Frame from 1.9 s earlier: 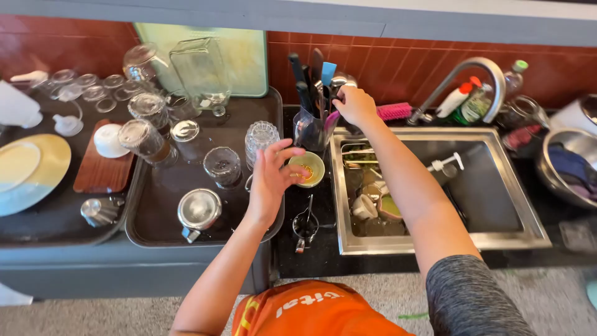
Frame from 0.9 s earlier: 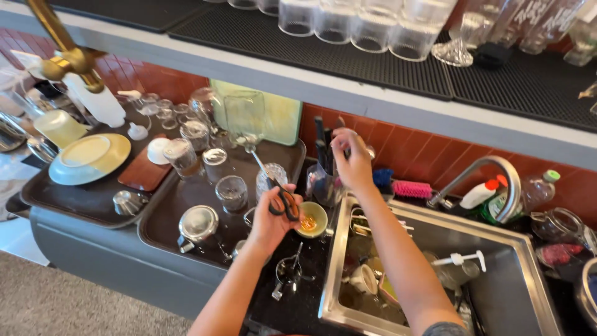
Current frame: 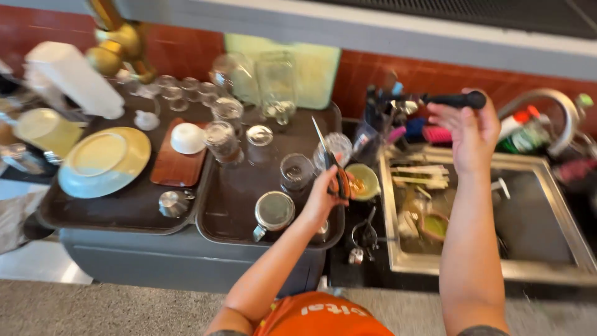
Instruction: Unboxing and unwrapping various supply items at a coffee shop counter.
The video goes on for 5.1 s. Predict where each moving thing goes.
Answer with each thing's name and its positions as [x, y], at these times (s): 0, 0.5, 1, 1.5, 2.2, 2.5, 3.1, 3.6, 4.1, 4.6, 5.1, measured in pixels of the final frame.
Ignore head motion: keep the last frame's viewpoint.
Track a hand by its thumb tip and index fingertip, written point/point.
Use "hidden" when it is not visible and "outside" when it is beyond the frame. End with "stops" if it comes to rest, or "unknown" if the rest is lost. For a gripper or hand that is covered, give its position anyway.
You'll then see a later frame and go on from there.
black and orange scissors: [332, 166] [345, 226] outside outside outside outside outside outside outside outside outside
long knife with black handle: [420, 99] [446, 223] [286, 270] outside outside outside outside outside outside outside outside
left hand: [334, 170]/[346, 166] [328, 236]/[355, 214] outside outside outside outside outside outside outside outside outside
right hand: [467, 107]/[463, 92] [477, 277]/[464, 272] [342, 329]/[323, 292] outside outside outside outside outside outside outside outside

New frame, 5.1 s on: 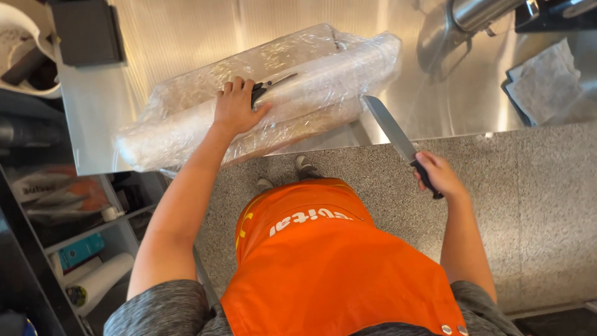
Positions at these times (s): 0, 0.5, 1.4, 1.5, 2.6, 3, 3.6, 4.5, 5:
black and orange scissors: [263, 89] [305, 69] [306, 76] [309, 73] [354, 77] [365, 103] [372, 119] [433, 69] [488, 74]
long knife with black handle: [402, 145] [367, 156] [325, 153] [327, 156] [453, 73] stops
long plastic-wrapped package: [261, 101] [256, 105] [252, 103] [254, 98] [263, 91] [263, 91] [286, 84] [277, 46] [290, 54]
left hand: [270, 106]/[253, 85] [312, 92]/[299, 66] [300, 83]/[313, 69] [300, 83]/[312, 69] [354, 77]/[358, 76] [346, 102]/[345, 69] [275, 101]/[253, 68] [286, 61]/[287, 17] [318, 65]/[292, 43]
right hand: [418, 155]/[409, 161] [366, 167]/[369, 149] [319, 164]/[335, 144] [321, 168]/[336, 146] [349, 111]/[364, 77] [354, 108]/[353, 103] [364, 125]/[357, 114] [416, 80]/[413, 70] [491, 106]/[478, 76]

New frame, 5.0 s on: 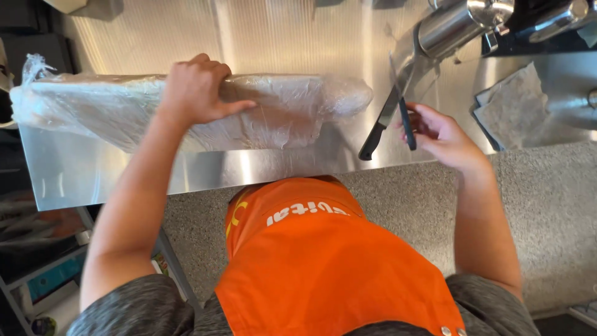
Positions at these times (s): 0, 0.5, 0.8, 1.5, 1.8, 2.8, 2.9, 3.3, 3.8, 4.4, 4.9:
black and orange scissors: [403, 110] [350, 149] [336, 152] [369, 175] [376, 175] [348, 172] [346, 170] [367, 172] [359, 170] [354, 168] [344, 166]
long plastic-wrapped package: [191, 107] [189, 126] [184, 128] [185, 123] [184, 119] [168, 125] stops
left hand: [248, 105]/[222, 87] [264, 130]/[239, 108] [301, 144]/[288, 120] [304, 170]/[306, 149] [304, 177]/[306, 159] [296, 182]/[299, 169] [294, 184]/[298, 170] [291, 182]/[311, 165] [310, 196]/[311, 173] [306, 183]/[306, 171] [297, 170]/[300, 163]
right hand: [409, 139]/[396, 111] [359, 159]/[346, 164] [340, 174]/[326, 161] [376, 191]/[364, 183] [386, 194]/[366, 188] [356, 190]/[347, 185] [356, 188]/[347, 183] [377, 190]/[362, 181] [367, 188]/[350, 179] [364, 191]/[343, 175] [352, 187]/[333, 174]

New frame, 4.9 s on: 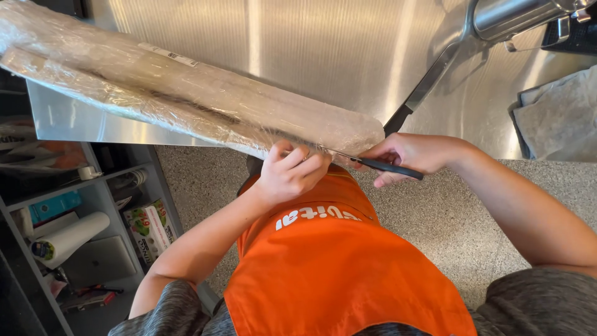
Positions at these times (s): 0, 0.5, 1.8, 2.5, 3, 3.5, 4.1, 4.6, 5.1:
black and orange scissors: [368, 162] [371, 167] [341, 174] [293, 180] [283, 185] [294, 191] [303, 177] [268, 176] [224, 129]
long plastic-wrapped package: [185, 91] [179, 90] [183, 79] [178, 109] [177, 119] [172, 119] [171, 118] [166, 113] [149, 110]
left hand: [318, 160]/[324, 153] [310, 166]/[324, 158] [297, 170]/[307, 163] [242, 179]/[248, 169] [234, 172]/[234, 166] [234, 176]/[232, 172] [233, 183]/[231, 179] [233, 181]/[231, 177] [231, 183]/[226, 180]
right hand: [374, 188]/[352, 167] [381, 194]/[359, 172] [343, 198]/[334, 184] [292, 203]/[285, 188] [287, 208]/[283, 197] [300, 210]/[304, 209] [308, 189]/[311, 197] [267, 194]/[278, 194] [230, 137]/[240, 148]

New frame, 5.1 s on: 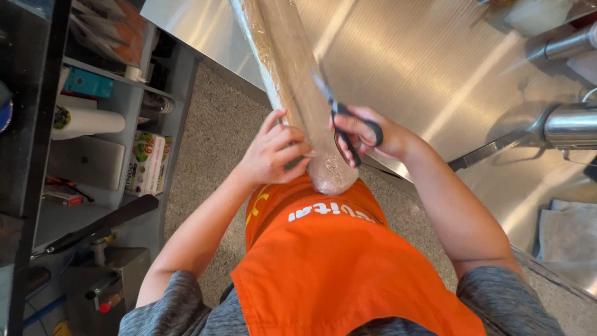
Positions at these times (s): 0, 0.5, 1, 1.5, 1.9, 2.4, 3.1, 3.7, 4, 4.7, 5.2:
black and orange scissors: [337, 110] [331, 148] [306, 93] [309, 46] [293, 90] [279, 55] [345, 106] [341, 122] [299, 124] [290, 126] [271, 110]
long plastic-wrapped package: [285, 54] [281, 55] [272, 45] [274, 41] [256, 38] [258, 39] [334, 67] [337, 82] [329, 88] [307, 92] [319, 81]
left hand: [308, 158]/[308, 154] [296, 94]/[240, 58] [287, 93]/[244, 60] [284, 92]/[244, 53] [266, 83]/[212, 43] [273, 94]/[218, 54] [359, 130]/[351, 121] [268, 111]/[242, 92] [255, 115]/[240, 93] [247, 116]/[219, 96] [242, 99]/[241, 102]
right hand: [341, 121]/[334, 133] [331, 159]/[330, 170] [299, 98]/[300, 111] [315, 39]/[304, 62] [295, 88]/[294, 109] [274, 64]/[279, 72] [328, 121]/[336, 108] [335, 140]/[345, 124] [293, 141]/[297, 119] [273, 146]/[283, 121] [261, 130]/[279, 114]

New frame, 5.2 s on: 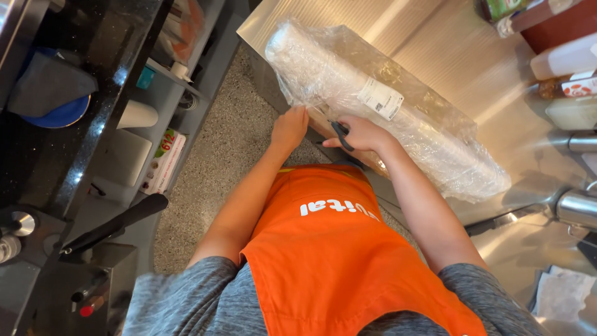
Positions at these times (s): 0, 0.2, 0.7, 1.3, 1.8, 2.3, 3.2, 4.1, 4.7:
black and orange scissors: [337, 129] [323, 113] [313, 106] [404, 149] [413, 162] [485, 112] [416, 216] [423, 188] [430, 207]
long plastic-wrapped package: [384, 110] [385, 109] [386, 108] [398, 117] [407, 122] [426, 125] [401, 105] [392, 112] [409, 129]
left hand: [306, 112]/[302, 115] [307, 113]/[303, 115] [300, 112]/[300, 119] [341, 126]/[334, 112] [393, 107]/[401, 112] [397, 99]/[409, 86] [437, 161]/[456, 150] [453, 164]/[458, 164] [472, 178]/[472, 172]
right hand: [326, 146]/[340, 133] [314, 128]/[334, 123] [306, 123]/[323, 118] [379, 168]/[387, 147] [392, 151]/[434, 151] [476, 110]/[491, 103] [406, 218]/[403, 211] [435, 188]/[411, 179] [435, 205]/[418, 203]

